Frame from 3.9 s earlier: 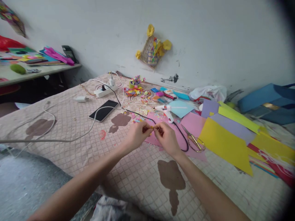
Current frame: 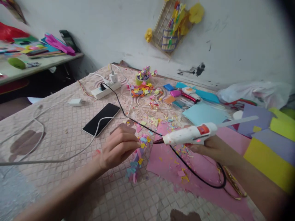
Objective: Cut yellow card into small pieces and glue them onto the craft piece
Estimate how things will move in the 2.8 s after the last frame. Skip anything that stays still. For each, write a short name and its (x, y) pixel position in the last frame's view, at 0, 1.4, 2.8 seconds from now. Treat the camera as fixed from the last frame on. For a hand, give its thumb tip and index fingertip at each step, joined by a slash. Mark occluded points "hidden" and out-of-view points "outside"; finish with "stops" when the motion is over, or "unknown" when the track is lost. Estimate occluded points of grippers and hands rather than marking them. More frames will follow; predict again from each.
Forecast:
small yellow card piece: (143, 145) (143, 148) (139, 152)
white hot glue gun: (193, 135) (183, 137) (192, 124)
left hand: (138, 147)/(142, 146) (138, 149)/(141, 148) (139, 151)/(135, 150)
right hand: (187, 147)/(182, 144) (182, 148)/(178, 147) (187, 133)/(195, 143)

